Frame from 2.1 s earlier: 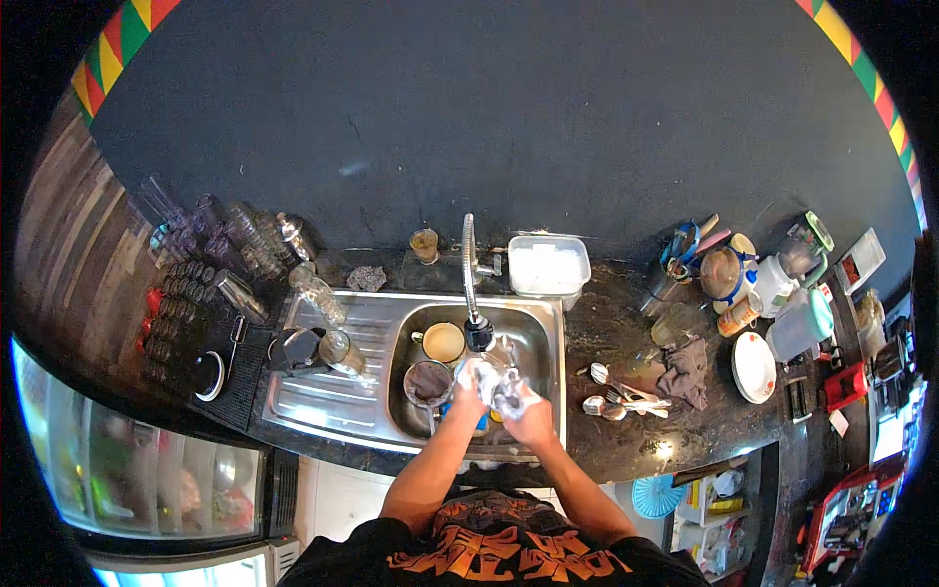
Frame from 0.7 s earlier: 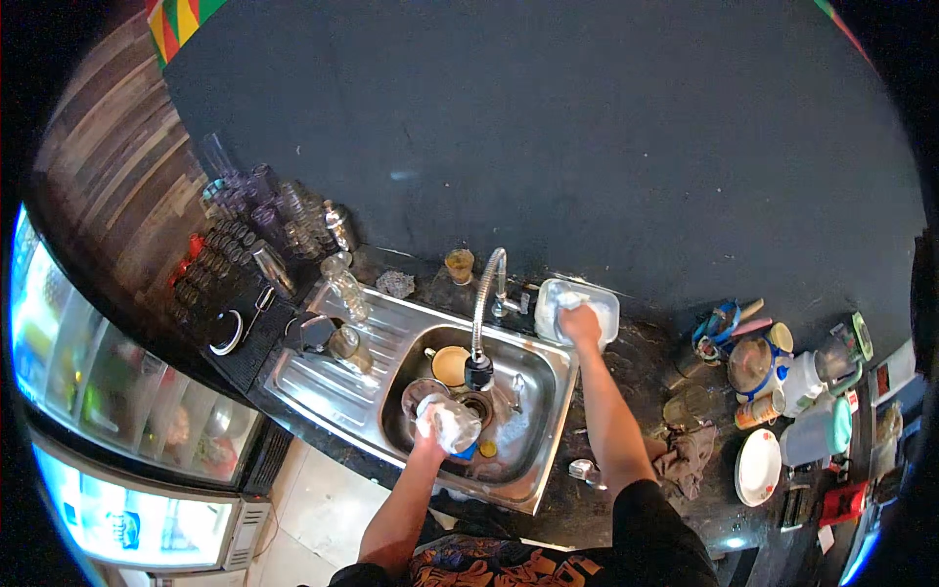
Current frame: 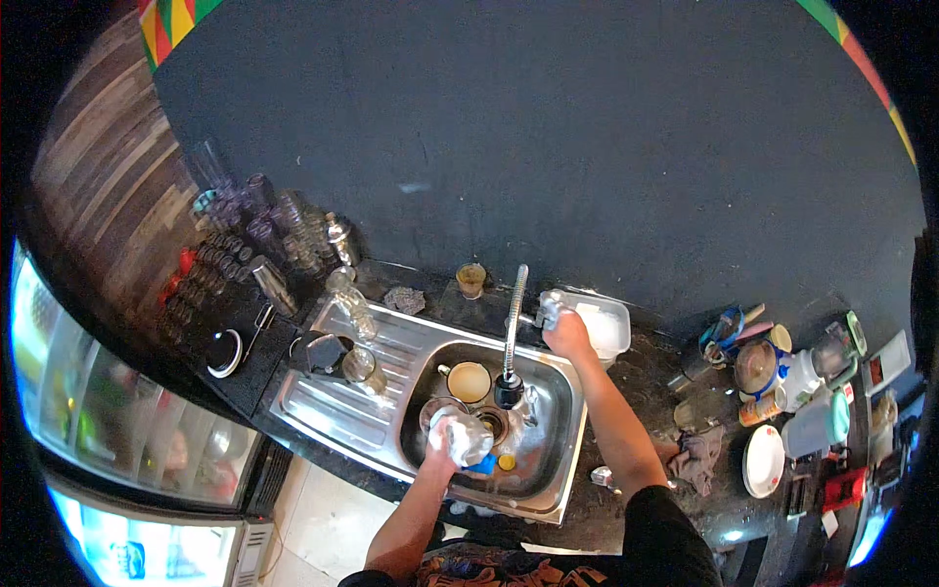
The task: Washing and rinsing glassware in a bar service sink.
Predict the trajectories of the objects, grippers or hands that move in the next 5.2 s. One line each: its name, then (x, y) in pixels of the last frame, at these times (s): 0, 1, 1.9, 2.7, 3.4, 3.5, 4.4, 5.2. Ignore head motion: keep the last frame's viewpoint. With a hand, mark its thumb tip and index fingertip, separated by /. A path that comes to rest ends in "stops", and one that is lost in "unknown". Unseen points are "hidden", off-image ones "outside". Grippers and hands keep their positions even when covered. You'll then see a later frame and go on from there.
clear glass mug: (467, 437) (465, 428) (465, 441) (459, 439) (502, 423) (514, 428) (494, 422) (525, 426)
chrome tap handle: (534, 320) (529, 339) stops
left hand: (447, 419)/(460, 413) (470, 409)/(475, 410) (464, 423)/(474, 419) (458, 420)/(466, 418) (518, 394)/(517, 393) (517, 389)/(516, 391) (475, 393)/(485, 394) (520, 386)/(533, 400)
right hand: (552, 329)/(555, 322) (528, 387)/(516, 390) (483, 420)/(485, 431) (498, 405)/(496, 402) (548, 417)/(539, 427) (552, 420)/(544, 433) (533, 394)/(526, 411) (536, 417)/(525, 417)

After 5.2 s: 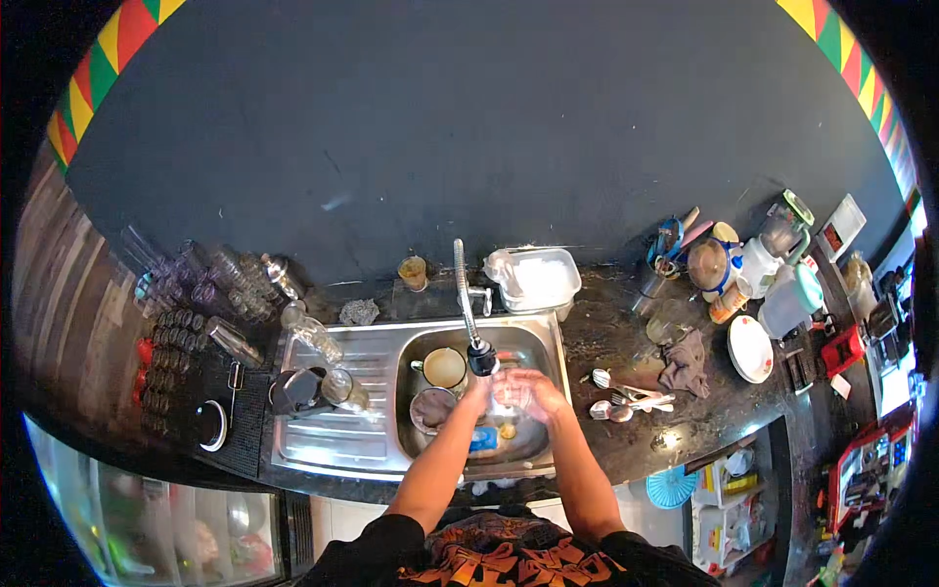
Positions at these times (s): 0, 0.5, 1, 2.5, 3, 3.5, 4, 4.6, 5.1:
clear glass mug: (506, 389) (463, 394) (478, 396) (475, 393) (481, 394) (485, 380) (487, 384) (481, 402) (486, 398)
left hand: (487, 354)/(504, 363) (461, 385)/(466, 380) (464, 383)/(477, 383) (461, 374)/(472, 377) (458, 378)/(475, 383) (467, 363)/(483, 361) (466, 367)/(481, 366) (477, 386)/(483, 381) (472, 379)/(497, 382)
right hand: (512, 376)/(502, 379) (479, 365)/(476, 367) (493, 363)/(488, 369) (503, 364)/(490, 363) (516, 375)/(509, 383) (513, 371)/(515, 382) (518, 362)/(519, 375) (517, 383)/(510, 388) (516, 375)/(507, 381)

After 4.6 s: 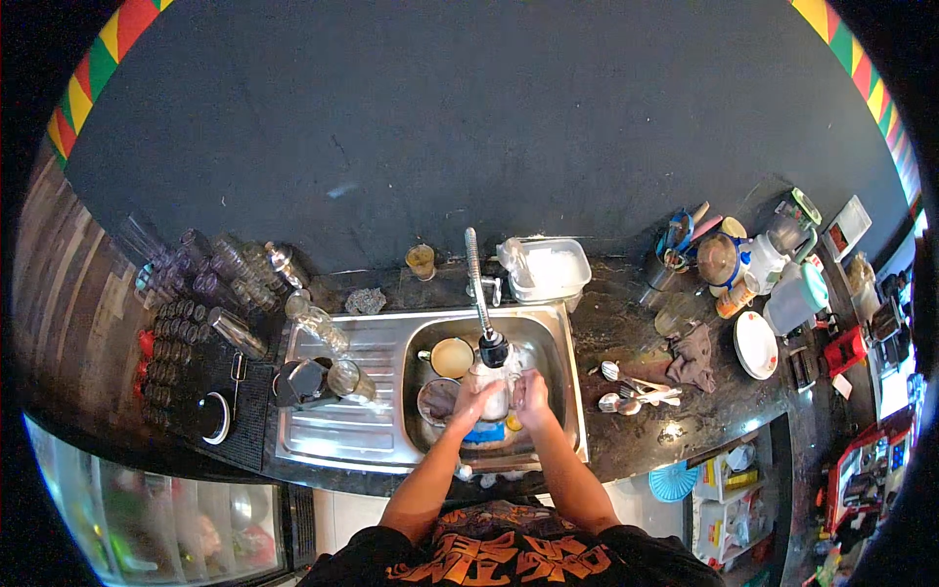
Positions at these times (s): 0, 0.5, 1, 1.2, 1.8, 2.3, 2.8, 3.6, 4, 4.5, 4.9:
left hand: (490, 376)/(495, 372) (484, 369)/(509, 373) (487, 363)/(508, 366) (462, 378)/(474, 376) (502, 401)/(487, 362) (505, 399)/(492, 367) (513, 408)/(492, 374) (484, 378)/(507, 382) (469, 377)/(476, 373) (487, 380)/(505, 384) (488, 363)/(505, 367)
right hand: (529, 375)/(522, 379) (530, 367)/(519, 372) (512, 361)/(502, 365) (508, 364)/(507, 382) (527, 360)/(532, 378) (524, 370)/(522, 379) (572, 383)/(564, 384) (517, 373)/(516, 378) (517, 361)/(512, 375) (506, 365)/(498, 366) (509, 348)/(502, 349)

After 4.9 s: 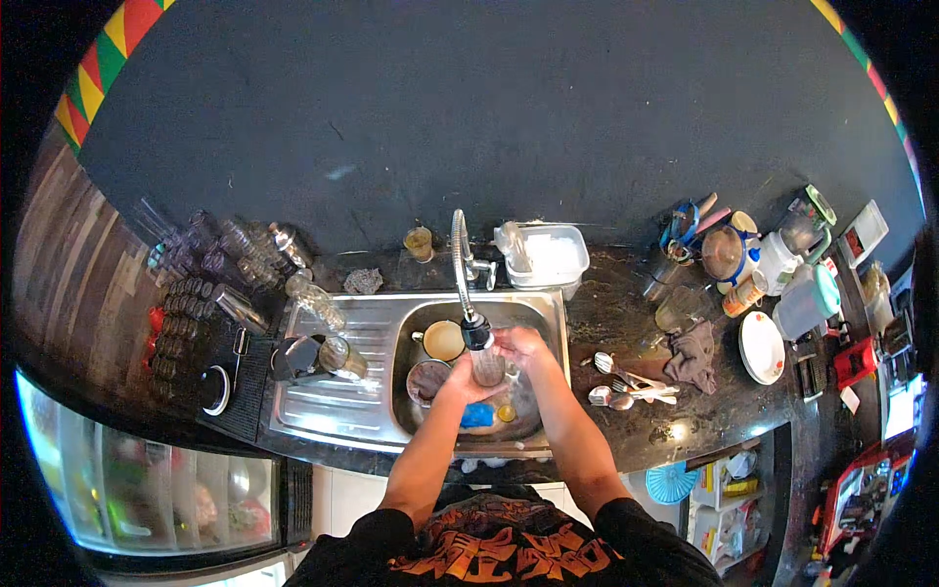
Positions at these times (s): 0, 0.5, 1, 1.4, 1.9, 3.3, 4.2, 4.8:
clear glass mug: (487, 365) (494, 371) (489, 367) (482, 369) (484, 370) (365, 409) (185, 361) (204, 370)
left hand: (480, 348)/(497, 353) (499, 399)/(494, 363) (464, 389)/(462, 361) (452, 393)/(450, 365) (447, 394)/(451, 366) (355, 415)/(371, 402) (172, 361)/(183, 362) (196, 364)/(211, 367)
right hand: (502, 334)/(495, 335) (516, 350)/(513, 360) (512, 342)/(514, 356) (510, 339)/(505, 348) (517, 350)/(503, 359) (494, 264)/(493, 260) (532, 367)/(527, 377) (509, 394)/(503, 397)

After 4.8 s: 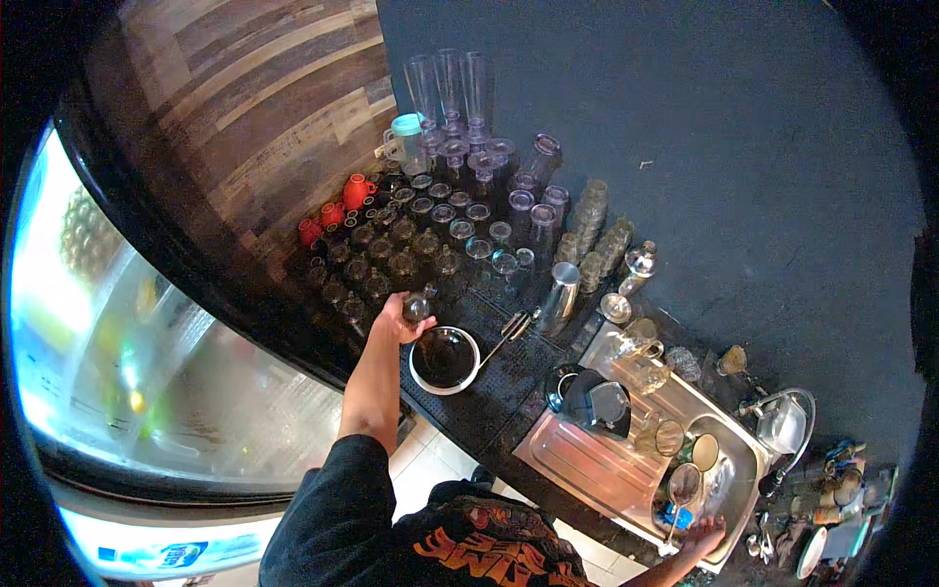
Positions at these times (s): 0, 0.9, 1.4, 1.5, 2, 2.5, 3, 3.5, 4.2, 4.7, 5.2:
clear glass mug: (418, 305) (428, 287) hidden hidden hidden hidden hidden hidden hidden hidden hidden
clear glass mug: (801, 507) (801, 507) (801, 507) (801, 507) (801, 507) (801, 507) (801, 507) (801, 507) (801, 507) (777, 498) (731, 496)
left hand: (412, 292)/(431, 308) (441, 308)/(416, 290) (440, 321)/(430, 310) (461, 336)/(456, 326) (602, 465)/(605, 450) (525, 542)/(522, 548) (565, 551)/(562, 557) (679, 522)/(675, 521) (690, 536)/(692, 535) (712, 534)/(717, 518) (729, 516)/(732, 492)
right hand: (726, 520)/(720, 520) (713, 531)/(707, 532) (710, 535)/(704, 537) (709, 533)/(705, 533) (702, 539)/(701, 536) (755, 552)/(771, 540) (750, 542)/(756, 533) (754, 538)/(756, 535) (791, 526)/(795, 523) (774, 512)/(773, 513) (752, 491)/(753, 474)

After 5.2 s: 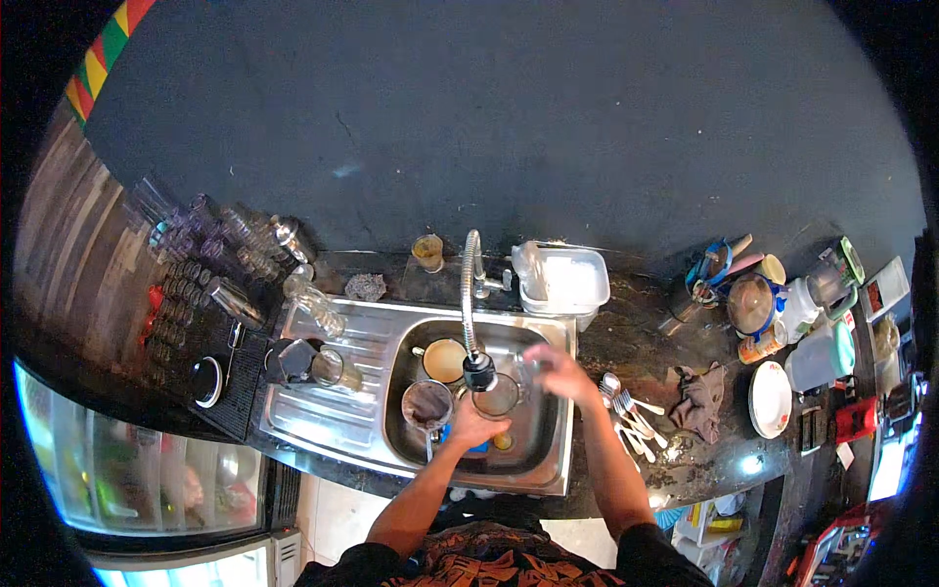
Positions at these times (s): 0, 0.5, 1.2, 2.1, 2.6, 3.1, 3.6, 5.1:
clear glass mug: (496, 396) (473, 387) (494, 401) (497, 403) (486, 407) (493, 398) (491, 397) (482, 401)
left hand: (510, 421)/(499, 391) (489, 408)/(476, 369) (502, 429)/(496, 378) (479, 425)/(478, 384) (479, 395)/(497, 398) (450, 386)/(468, 388) (442, 384)/(463, 386) (471, 384)/(487, 382)
right hand: (537, 378)/(528, 357) (515, 326)/(516, 308) (531, 395)/(524, 409) (522, 376)/(520, 391) (501, 374)/(484, 374) (519, 380)/(520, 396) (520, 377)/(522, 395) (495, 374)/(490, 370)

